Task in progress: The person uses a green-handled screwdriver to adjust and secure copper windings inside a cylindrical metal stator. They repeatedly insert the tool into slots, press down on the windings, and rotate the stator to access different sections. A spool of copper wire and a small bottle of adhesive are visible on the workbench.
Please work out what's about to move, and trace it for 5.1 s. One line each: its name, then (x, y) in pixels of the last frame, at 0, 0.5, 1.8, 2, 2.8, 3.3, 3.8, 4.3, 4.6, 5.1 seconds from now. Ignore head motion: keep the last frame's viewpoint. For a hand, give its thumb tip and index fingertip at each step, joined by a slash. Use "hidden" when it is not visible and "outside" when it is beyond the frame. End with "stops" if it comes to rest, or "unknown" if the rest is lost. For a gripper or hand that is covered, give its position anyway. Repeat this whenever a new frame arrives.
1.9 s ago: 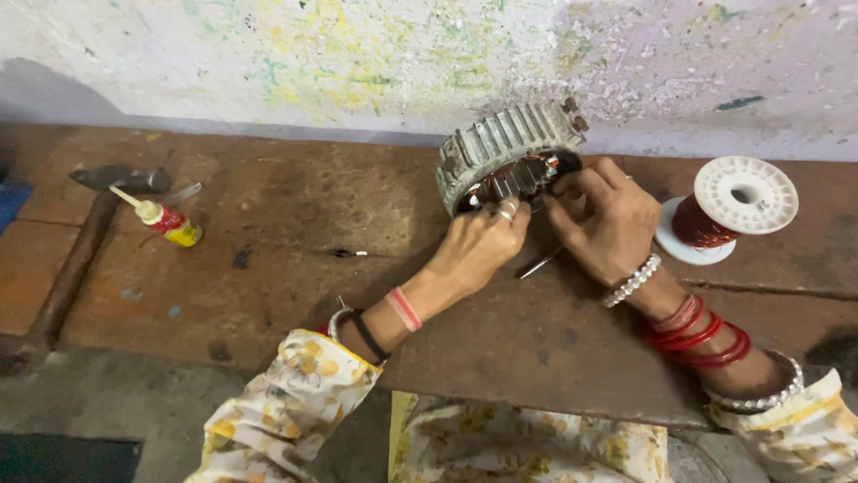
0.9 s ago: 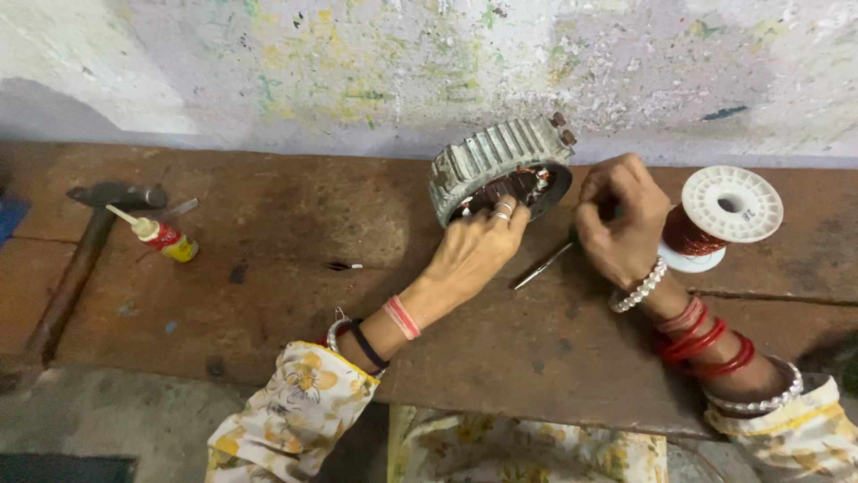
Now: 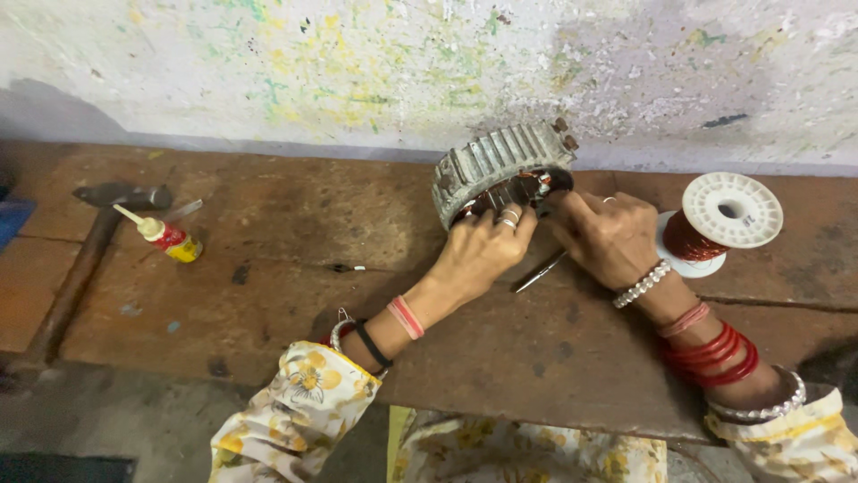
left hand: (500, 231)/(524, 205) (486, 243)/(507, 224) (499, 241)/(508, 234) (501, 240)/(510, 233) (498, 252)/(506, 242) (501, 253)/(506, 242) (499, 256)/(503, 242) (500, 251)/(501, 246) (501, 251)/(504, 240) (491, 248)/(511, 228)
right hand: (552, 220)/(564, 204) (548, 227)/(553, 220) (552, 242)/(550, 231) (550, 238)/(559, 227) (603, 381)/(624, 361) (609, 415)/(628, 396) (590, 390)/(606, 375) (565, 316)/(577, 304) (538, 229)/(529, 202) (526, 237)/(526, 218)

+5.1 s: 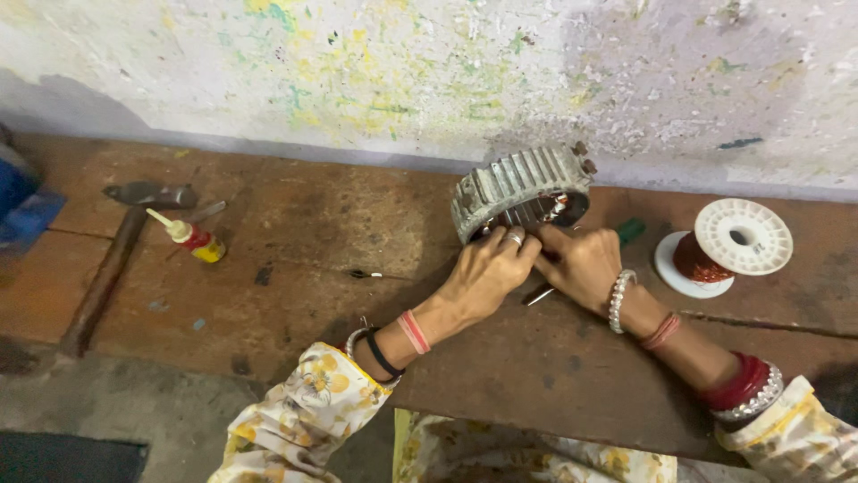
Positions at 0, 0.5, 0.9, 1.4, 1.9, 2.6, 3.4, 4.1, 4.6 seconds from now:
left hand: (503, 265)/(524, 246) (503, 261)/(521, 246) (507, 264)/(523, 251) (512, 261)/(526, 248) (532, 269)/(540, 249) (519, 276)/(520, 240) (520, 296)/(531, 283) (522, 299)/(532, 289) (522, 301)/(535, 293)
right hand: (537, 253)/(538, 235) (543, 252)/(546, 242) (577, 254)/(583, 239) (537, 257)/(533, 226) (547, 247)/(550, 230) (547, 226)/(550, 243) (578, 228)/(576, 213) (549, 245)/(539, 222) (550, 250)/(545, 227)

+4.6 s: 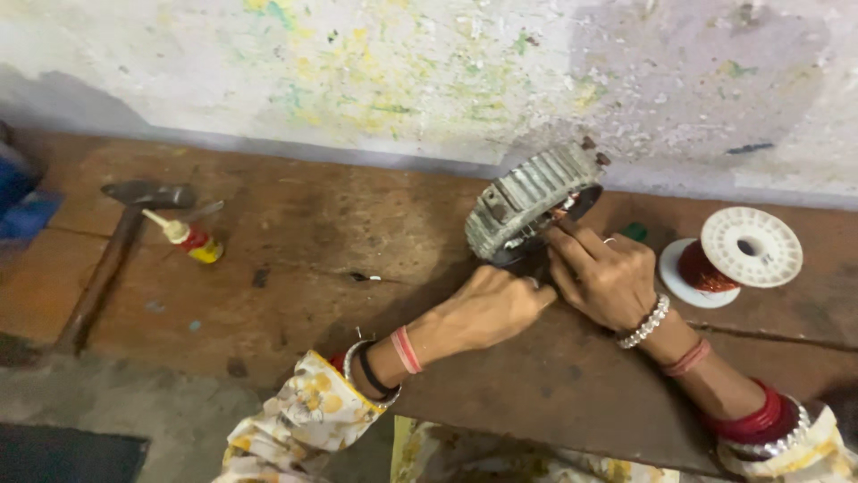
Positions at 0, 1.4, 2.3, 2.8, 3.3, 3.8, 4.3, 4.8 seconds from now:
ribbed metal stator with copper windings: (535, 203) (539, 200) (539, 200) (539, 200) (539, 200) (543, 194) (540, 191) (546, 189)
green-handled screwdriver: (630, 235) (592, 266) (569, 280) (575, 270) (603, 245) (633, 233) (647, 238) (647, 173)
left hand: (527, 305)/(540, 297) (523, 309)/(551, 279) (546, 284)/(545, 280) (539, 269)/(549, 266) (561, 248)/(554, 245) (586, 256)/(587, 229) (576, 264)/(571, 240) (534, 218)/(503, 162)
right hand: (558, 254)/(553, 230) (604, 230)/(609, 213) (570, 289)/(586, 269) (575, 277)/(594, 246) (609, 228)/(627, 226) (638, 214)/(677, 196) (654, 235)/(624, 246) (626, 147)/(606, 145)

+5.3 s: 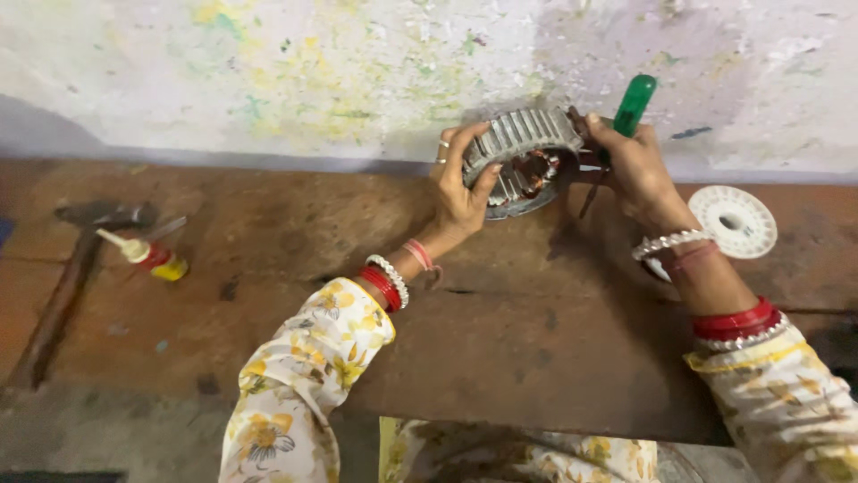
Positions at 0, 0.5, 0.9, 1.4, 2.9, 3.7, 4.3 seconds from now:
green-handled screwdriver: (615, 145) (619, 152) (664, 178) (564, 301) (579, 238) (573, 234) (570, 235)
left hand: (500, 161)/(483, 125) (500, 164)/(478, 114) (533, 224)/(523, 182) (528, 241)/(550, 218) (519, 242)/(527, 217) (513, 243)/(519, 227) (511, 244)/(513, 234)
right hand: (592, 115)/(579, 123) (596, 129)/(576, 128) (649, 149)/(620, 155) (533, 283)/(564, 277) (557, 216)/(576, 222) stops

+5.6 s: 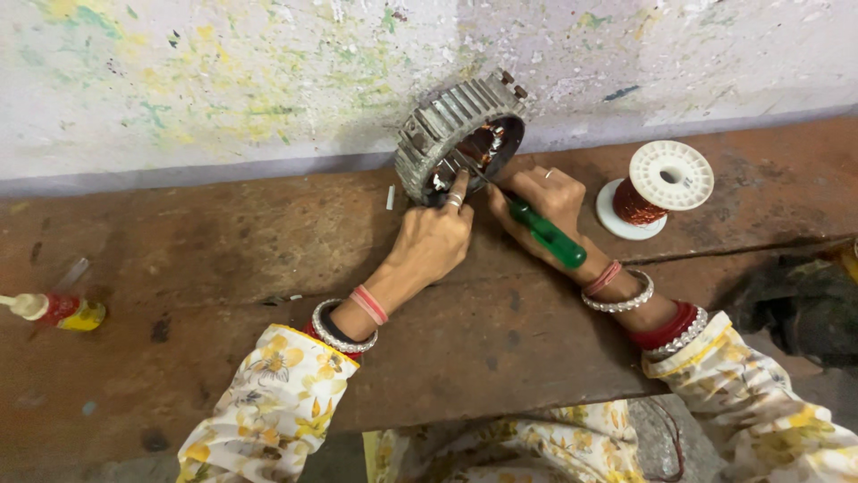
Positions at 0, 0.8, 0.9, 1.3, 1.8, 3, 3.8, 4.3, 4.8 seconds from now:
green-handled screwdriver: (516, 208) (534, 195) (534, 197) (526, 199) (516, 211) (497, 252) (493, 268) stops
left hand: (461, 228)/(454, 221) (461, 227)/(453, 220) (462, 226)/(452, 221) (462, 227)/(453, 221) (467, 227)/(456, 222) (465, 226)/(459, 225) (474, 241)/(477, 223) (475, 249)/(479, 232) (477, 244)/(478, 233)
right hand: (493, 192)/(512, 196) (504, 179)/(506, 166) (504, 180)/(506, 170) (498, 188)/(500, 175) (493, 198)/(499, 191) (517, 245)/(505, 234) (493, 245)/(492, 192) (492, 247)/(486, 197) (493, 247)/(482, 203)

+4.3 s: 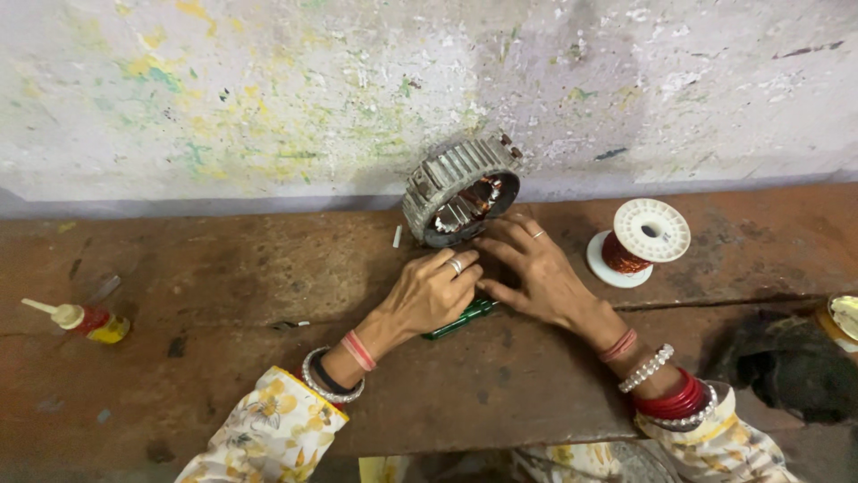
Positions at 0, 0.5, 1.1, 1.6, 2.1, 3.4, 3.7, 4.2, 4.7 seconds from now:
left hand: (470, 286)/(475, 270) (472, 281)/(473, 271) (474, 282)/(475, 273) (472, 278)/(479, 265) (468, 276)/(476, 263) (475, 276)/(484, 256) (455, 252)/(465, 207) (453, 253)/(465, 208) (446, 251)/(454, 209)
right hand: (486, 285)/(481, 239) (487, 285)/(478, 244) (485, 289)/(471, 245) (498, 271)/(495, 247) (507, 258)/(507, 242) (487, 235)/(486, 220) (487, 234)/(487, 220) (477, 247)/(481, 223) (482, 242)/(485, 226)

